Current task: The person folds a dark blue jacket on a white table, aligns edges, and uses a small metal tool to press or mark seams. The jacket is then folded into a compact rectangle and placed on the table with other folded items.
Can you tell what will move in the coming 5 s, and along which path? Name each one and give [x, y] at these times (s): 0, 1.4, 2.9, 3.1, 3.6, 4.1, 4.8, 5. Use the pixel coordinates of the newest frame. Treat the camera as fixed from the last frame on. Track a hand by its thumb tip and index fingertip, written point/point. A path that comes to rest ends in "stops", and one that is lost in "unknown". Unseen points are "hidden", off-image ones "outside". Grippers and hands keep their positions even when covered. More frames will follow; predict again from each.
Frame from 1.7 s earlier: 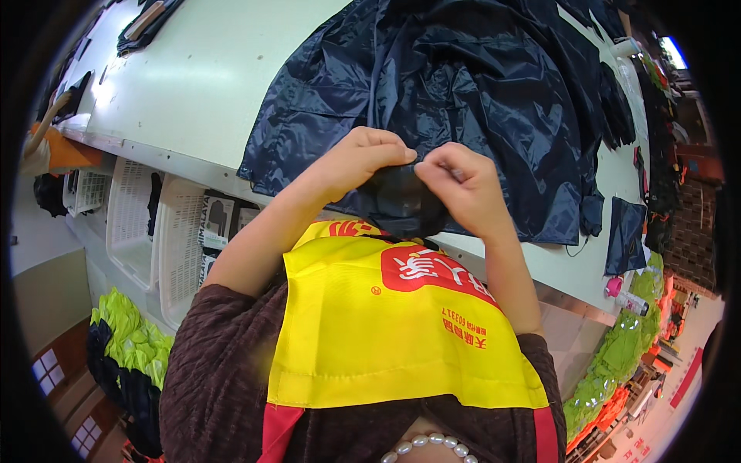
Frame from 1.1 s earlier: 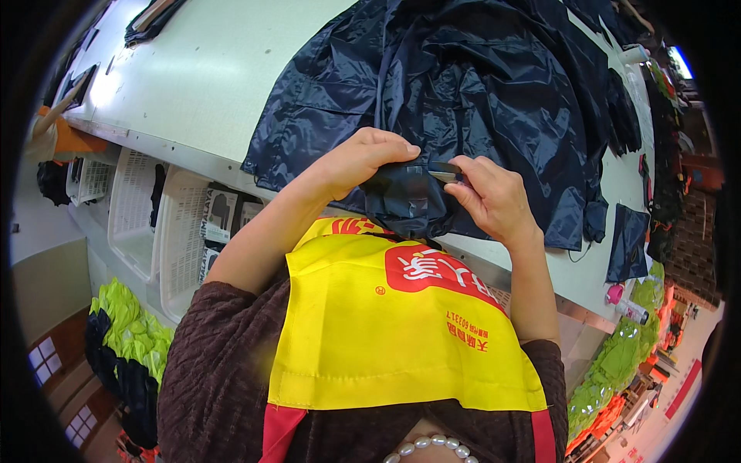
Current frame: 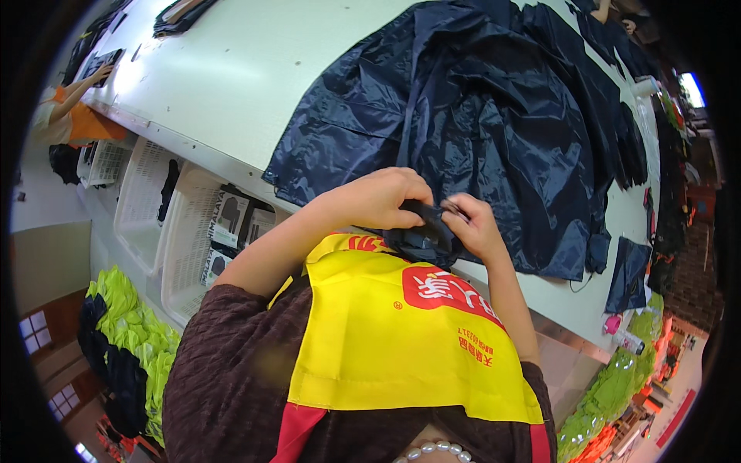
dark blue jacket: [452, 139] [416, 148] [482, 154] [449, 144] [411, 145] [428, 144] [414, 147] [414, 141]
small metal thread snips: [456, 212] [546, 194] [437, 226] [417, 243] [572, 264] [552, 276] [520, 239] [515, 241]
left hand: [417, 230]/[423, 210] [483, 273]/[481, 260] [368, 142]/[361, 138] [246, 98]/[238, 98] [360, 142]/[360, 120] [522, 213]/[521, 192] [489, 224]/[484, 236] [486, 226]/[480, 230]
right hand: [441, 221]/[445, 210] [527, 187]/[537, 188] [443, 235]/[444, 229] [424, 249]/[424, 239] [573, 265]/[571, 269] [534, 261]/[540, 265] [496, 237]/[500, 226] [494, 238]/[507, 226]

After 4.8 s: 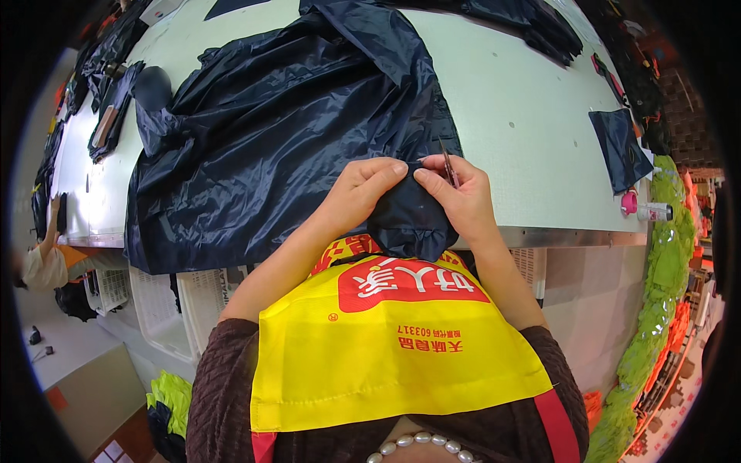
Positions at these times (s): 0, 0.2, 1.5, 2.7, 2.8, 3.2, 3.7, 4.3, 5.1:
small metal thread snips: [448, 166] [442, 170] [463, 209] [455, 179] [454, 181] [448, 181] [492, 145] [467, 183] [461, 186]
left hand: [401, 169]/[408, 182] [400, 173]/[403, 179] [400, 163]/[411, 174] [408, 163]/[416, 176] [409, 162]/[417, 176] [410, 164]/[419, 176] [413, 161]/[421, 174] [419, 174]/[425, 192] [416, 177]/[423, 183]
right hand: [419, 177]/[423, 165] [417, 179]/[426, 161] [427, 220]/[433, 198] [458, 191]/[460, 176] [454, 194]/[458, 177] [448, 194]/[452, 180] [481, 165]/[473, 167] [439, 192]/[446, 194] [456, 202]/[459, 181]

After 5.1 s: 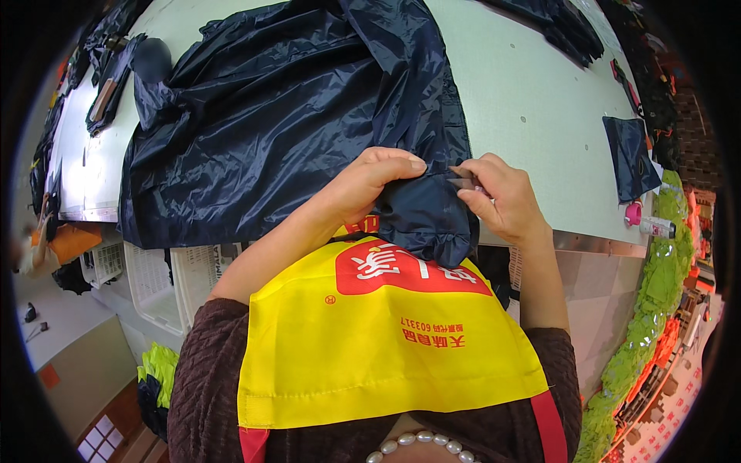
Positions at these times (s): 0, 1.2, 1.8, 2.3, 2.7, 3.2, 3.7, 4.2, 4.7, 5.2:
dark blue jacket: [303, 122] [306, 121] [304, 107] [300, 99] [273, 93] [295, 101] [287, 107] [314, 107] [337, 111] [360, 123]
small metal thread snips: [467, 179] [438, 187] [441, 163] [443, 145] [404, 165] [435, 114] [452, 87] [503, 99] [520, 150] [518, 186]
left hand: [419, 166]/[425, 173] [386, 185]/[387, 171] [352, 121]/[335, 119] [351, 149]/[343, 140] [312, 142]/[307, 138] [126, 126]/[135, 115] [348, 108]/[341, 95] [271, 112]/[267, 110] [348, 192]/[340, 147] [339, 186]/[335, 154]
right hand: [460, 196]/[464, 174] [430, 201]/[432, 195] [371, 215]/[391, 199] [436, 139]/[450, 142] [399, 158]/[417, 165] [426, 127]/[434, 130] [436, 90]/[449, 98] [489, 94]/[494, 107] [507, 153]/[509, 163] [504, 196]/[510, 201]

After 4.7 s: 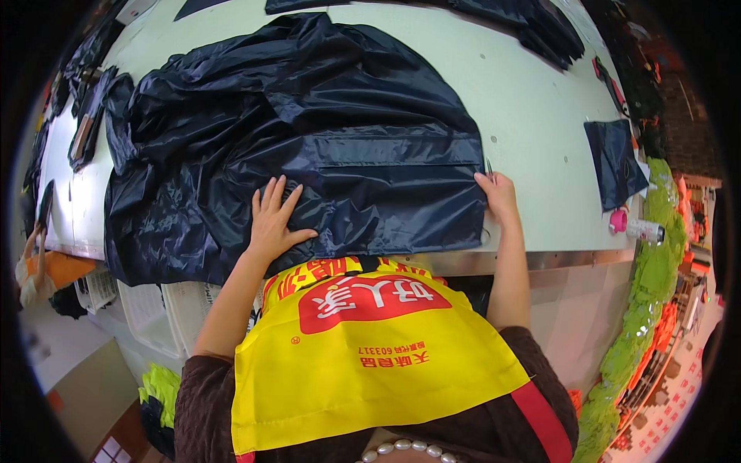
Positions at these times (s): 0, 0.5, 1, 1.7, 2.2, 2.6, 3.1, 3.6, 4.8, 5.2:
dark blue jacket: [295, 150] [317, 164] [323, 164] [289, 170] [198, 202] [164, 265] [177, 386] [206, 372] [323, 106] [314, 129]
small metal thread snips: [490, 171] [488, 212] [503, 238] [556, 185] stops
left hand: [313, 231]/[300, 188] [304, 226]/[296, 195] [301, 224]/[293, 194] [295, 268]/[294, 265] [305, 164]/[281, 110] [200, 346]/[200, 334] outside [86, 367]/[82, 364] [212, 235]/[211, 228] [240, 216]/[243, 201]
right hand: [476, 175]/[479, 184] [473, 222]/[481, 226] [491, 249]/[490, 251] [448, 177]/[469, 147] [300, 339]/[292, 332] [227, 243]/[225, 231] [183, 272]/[177, 272] [404, 325]/[395, 294] [476, 130]/[477, 122] [469, 130]/[448, 137]

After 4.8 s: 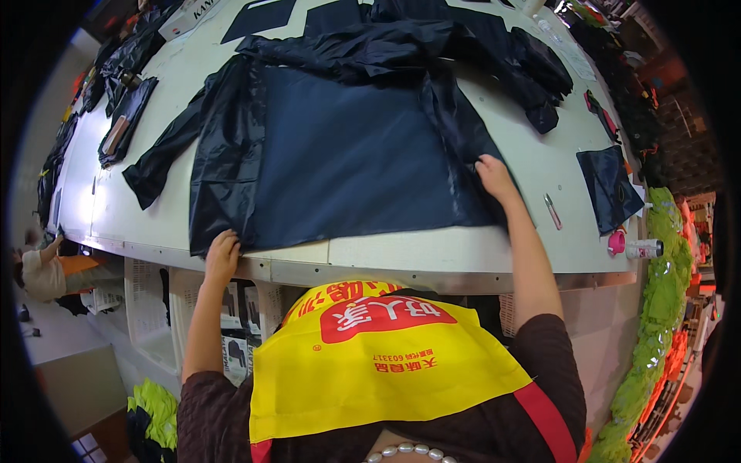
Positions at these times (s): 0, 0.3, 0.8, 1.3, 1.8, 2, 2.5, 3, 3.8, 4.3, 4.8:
dark blue jacket: [347, 139] [339, 157] [319, 175] [306, 180] [308, 177] [307, 179] [307, 171] [282, 168] [271, 176] [304, 175] [304, 182]
left hand: [236, 245]/[235, 238] [267, 226]/[270, 215] [401, 206]/[399, 216] [399, 208]/[395, 220] [401, 204]/[400, 216] [395, 191]/[393, 205] [383, 164]/[385, 179] [399, 168]/[398, 177] [242, 194]/[242, 191] [324, 270]/[321, 250] [297, 219]/[314, 217]
right hand: [478, 163]/[478, 158] [469, 160]/[452, 167] [415, 189]/[409, 192] [411, 215]/[422, 205] [404, 220]/[407, 221] [391, 237]/[400, 236] [359, 304]/[361, 298] [410, 223]/[406, 223] [377, 213]/[364, 215] [340, 215]/[340, 213] [341, 216]/[338, 214]

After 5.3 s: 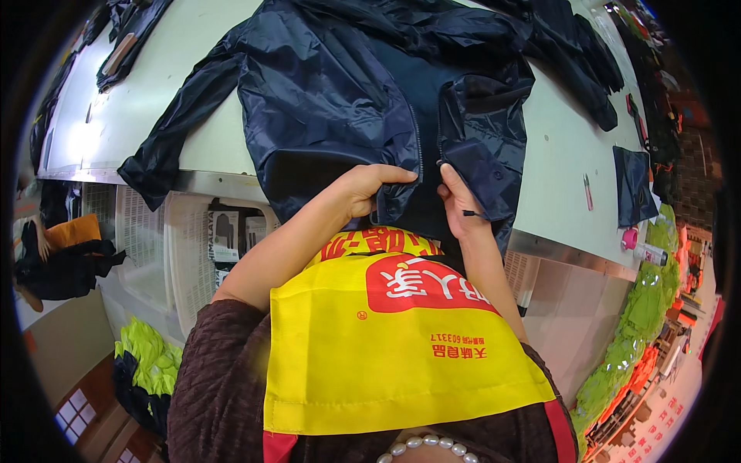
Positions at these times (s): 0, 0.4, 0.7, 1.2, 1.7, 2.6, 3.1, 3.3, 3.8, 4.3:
dark blue jacket: [388, 110] [387, 119] [389, 120] [387, 121] [388, 116] [382, 103] [398, 60] [374, 112] [391, 95] [375, 111]
left hand: [414, 173]/[416, 179] [424, 169]/[427, 173] [426, 170]/[428, 173] [426, 184]/[427, 189] [422, 178]/[423, 181] [366, 195]/[349, 169] [238, 127]/[239, 116] [241, 132]/[239, 126] [201, 135]/[203, 129] [214, 155]/[215, 152]
right hand: [443, 169]/[446, 161] [443, 180]/[441, 179] [443, 180]/[443, 181] [439, 178]/[441, 183] [437, 209]/[442, 190] [459, 42]/[455, 37] [641, 130]/[642, 136] [550, 229]/[557, 228] [545, 97]/[547, 86] [557, 142]/[565, 113]

